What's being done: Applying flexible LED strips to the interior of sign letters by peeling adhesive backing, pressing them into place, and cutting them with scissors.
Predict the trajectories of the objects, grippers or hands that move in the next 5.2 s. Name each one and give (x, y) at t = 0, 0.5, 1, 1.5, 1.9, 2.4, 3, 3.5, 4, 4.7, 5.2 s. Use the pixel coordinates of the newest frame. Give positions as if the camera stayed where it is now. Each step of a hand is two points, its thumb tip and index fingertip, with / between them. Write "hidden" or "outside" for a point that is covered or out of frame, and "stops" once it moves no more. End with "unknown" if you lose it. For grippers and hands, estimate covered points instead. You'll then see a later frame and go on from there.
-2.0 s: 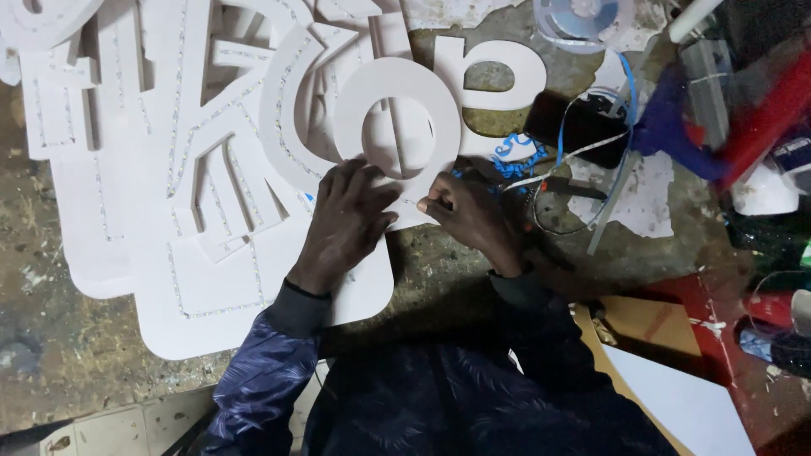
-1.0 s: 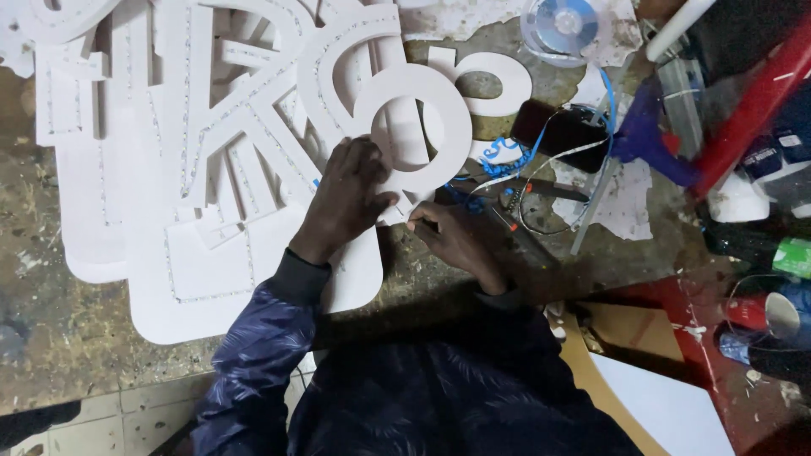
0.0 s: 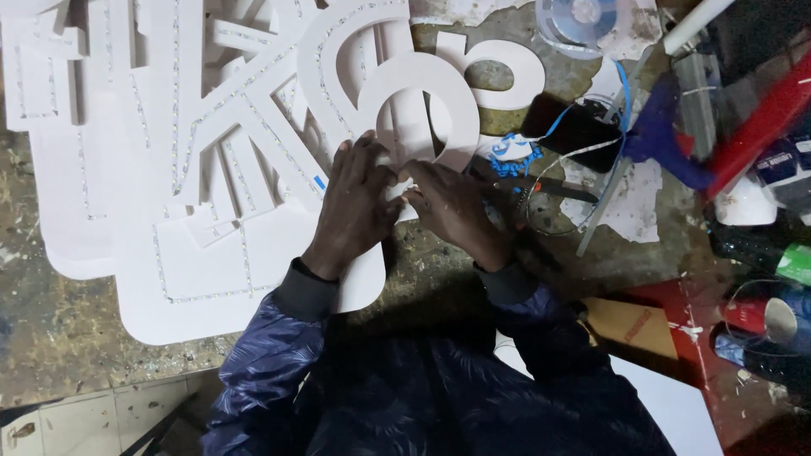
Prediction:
white LED strip with blue backing: (545, 167) (527, 127) (523, 126) (466, 127) (461, 131) (454, 127) (467, 153) (470, 160) (471, 162) (481, 172) (467, 185)
left hand: (406, 202)/(393, 185) (409, 190)/(393, 184) (406, 193)/(402, 184) (408, 189)/(399, 187) (407, 189)/(398, 188) (404, 186)/(397, 182) (403, 188)/(394, 165) (400, 181)/(401, 177) (399, 179)/(405, 176) (421, 202)/(418, 171) (347, 187)/(364, 180)
right hand: (405, 197)/(402, 179) (405, 179)/(398, 169) (535, 135)/(532, 119) (421, 218)/(409, 208) (403, 220)/(402, 218) (406, 221)/(402, 222) (419, 167)/(415, 169) (417, 176)/(408, 184) (423, 178)/(413, 188) (438, 196)/(416, 187) (407, 199)/(385, 195)

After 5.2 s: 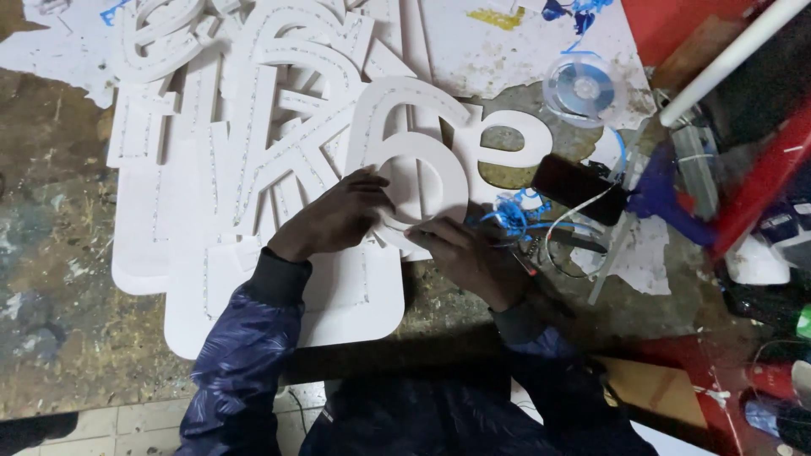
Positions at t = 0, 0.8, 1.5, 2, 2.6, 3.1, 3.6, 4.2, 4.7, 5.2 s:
white foam letter g: (400, 143) (399, 142) (401, 143) (404, 142) (418, 149) stops
white LED strip with blue backing: (482, 223) (461, 236) (462, 238) (467, 237) (472, 241) (472, 236) (472, 236) (458, 233) (457, 223) (457, 225)
left hand: (377, 222)/(392, 216) (379, 217)/(385, 213) (387, 221)/(385, 217) (396, 227)/(395, 223) (401, 236)/(404, 232) (402, 239)/(400, 233) (404, 239)/(400, 231) (394, 229)/(392, 227) (389, 232)/(389, 226) (393, 236)/(391, 236)
right hand: (429, 232)/(410, 229) (423, 249)/(398, 238) (420, 251)/(401, 244) (421, 249)/(399, 240) (422, 250)/(406, 237) (428, 249)/(410, 241) (424, 249)/(410, 237) (439, 241)/(433, 236) (419, 245)/(418, 231) (418, 239)/(406, 230)

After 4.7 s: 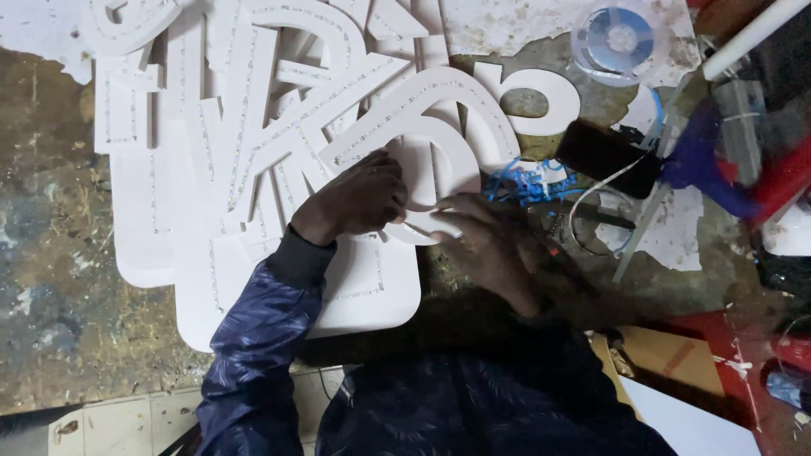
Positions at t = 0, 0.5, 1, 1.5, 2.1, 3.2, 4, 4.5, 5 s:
white foam letter g: (431, 128) (431, 124) (433, 129) (417, 136) (420, 136) (423, 136) (427, 137) (428, 142) (443, 149)
white LED strip with blue backing: (475, 205) (475, 207) (477, 214) (465, 232) (458, 217) (465, 215) (458, 212) (457, 213) (493, 210)
left hand: (401, 215)/(400, 207) (405, 220)/(403, 220) (418, 221)/(414, 211) (384, 230)/(393, 225) (407, 237)/(395, 220) (415, 240)/(410, 236) (416, 231)/(412, 217) (420, 231)/(413, 222) (366, 232)/(373, 221)
right hand: (435, 232)/(433, 217) (433, 224)/(420, 215) (433, 228)/(432, 217) (438, 233)/(430, 225) (438, 226)/(439, 222) (443, 230)/(451, 227) (439, 218)/(445, 220) (442, 219)/(437, 214) (490, 215)/(490, 209)

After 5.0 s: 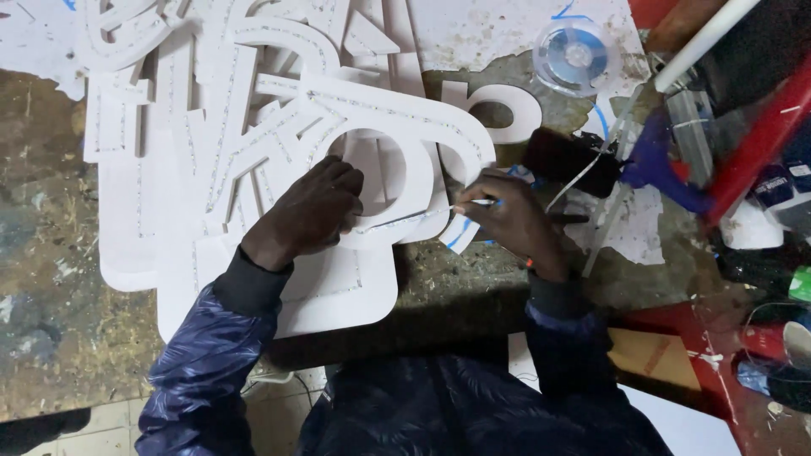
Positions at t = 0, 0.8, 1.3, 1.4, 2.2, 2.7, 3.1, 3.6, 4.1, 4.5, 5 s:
white foam letter g: (416, 152) (410, 145) (408, 147) (407, 146) (410, 152) (413, 153) (414, 155) (417, 158) (417, 163) (416, 194) (415, 195)
white LED strip with blue backing: (463, 205) (423, 222) (393, 215) (387, 211) (399, 212) (398, 211) (402, 215) (412, 209) (417, 209) (426, 217) (421, 212)
left hand: (345, 230)/(352, 221) (351, 206)/(370, 194) (355, 206)/(370, 194) (356, 207)/(370, 195) (370, 213)/(372, 196) (372, 216)/(372, 204) (373, 216)/(371, 207) (370, 209)/(367, 193) (379, 208)/(374, 204) (366, 218)/(370, 221) (391, 228)/(378, 214)
right hand: (458, 208)/(459, 204) (407, 227)/(400, 204) (384, 217)/(377, 203) (384, 216)/(377, 206) (395, 210)/(385, 193) (396, 214)/(393, 206) (390, 225)/(392, 219) (400, 215)/(402, 209) (403, 215)/(406, 207) (419, 219)/(421, 217) (422, 214)/(424, 212)

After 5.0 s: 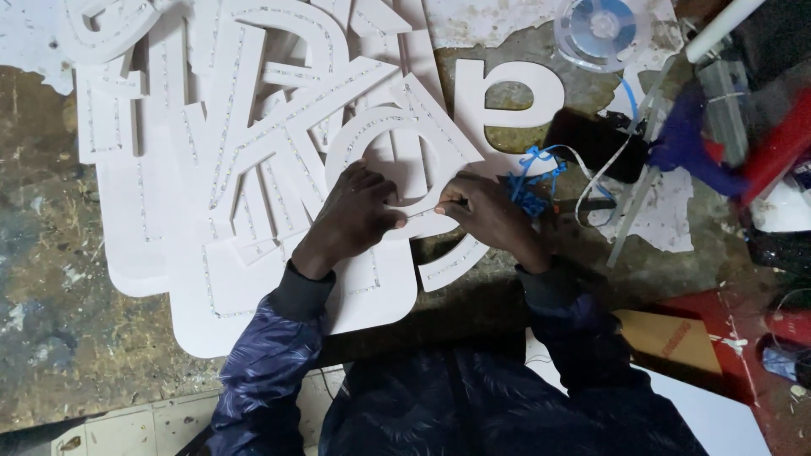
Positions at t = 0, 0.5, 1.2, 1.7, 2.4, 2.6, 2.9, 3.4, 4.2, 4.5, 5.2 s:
white foam letter g: (433, 190) (433, 195) (439, 183) (411, 200) (422, 207) (416, 205) (416, 205) (413, 205) (409, 201) stops
white LED strip with blue backing: (441, 208) (441, 209) (473, 194) (442, 215) (441, 218) (433, 219) (433, 212) (435, 214) (418, 205) (412, 205) (412, 203)
left hand: (410, 226)/(395, 211) (411, 217)/(400, 210) (417, 211)/(396, 198) (418, 243)/(409, 200) (398, 216)/(412, 182) (393, 193)/(406, 180) (404, 197)/(405, 194) (391, 192)/(399, 194) (383, 194)/(396, 194) (387, 196)/(395, 197) (384, 197)/(397, 201)
right hand: (442, 211)/(444, 208) (441, 208)/(444, 208) (493, 180)/(494, 175) (431, 221)/(428, 214) (437, 225)/(436, 221) (436, 233)/(434, 229) (440, 215)/(438, 212) (441, 223)/(440, 219) (410, 222)/(400, 216) (417, 213)/(402, 207) (420, 212)/(403, 209)

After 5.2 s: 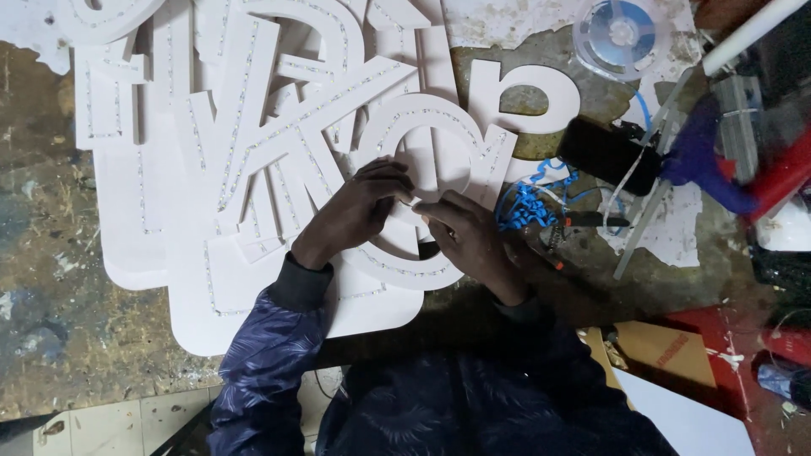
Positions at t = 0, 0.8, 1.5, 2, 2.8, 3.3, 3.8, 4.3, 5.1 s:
white foam letter g: (422, 199) (423, 203) (407, 184) (406, 191) (408, 194) (409, 194) (405, 195) (403, 192) (402, 177)
white LED strip with blue backing: (423, 206) (428, 210) (485, 191) (421, 211) (431, 194) (432, 195) (437, 196) (449, 197) (478, 180)
left hand: (396, 199)/(409, 204) (411, 208)/(419, 201) (396, 213)/(403, 180) (391, 210)/(388, 188) (393, 208)/(399, 196) (407, 218)/(409, 195) (415, 225)/(412, 197) (438, 241)/(428, 198) (448, 198)/(450, 188)
right hand: (432, 216)/(414, 212) (435, 226)/(417, 215) (557, 197)/(556, 191) (419, 225)/(427, 213) (447, 199)/(440, 194) (442, 201)/(438, 194) (453, 198)/(443, 189) (465, 197)/(456, 191) (492, 185)/(485, 178)

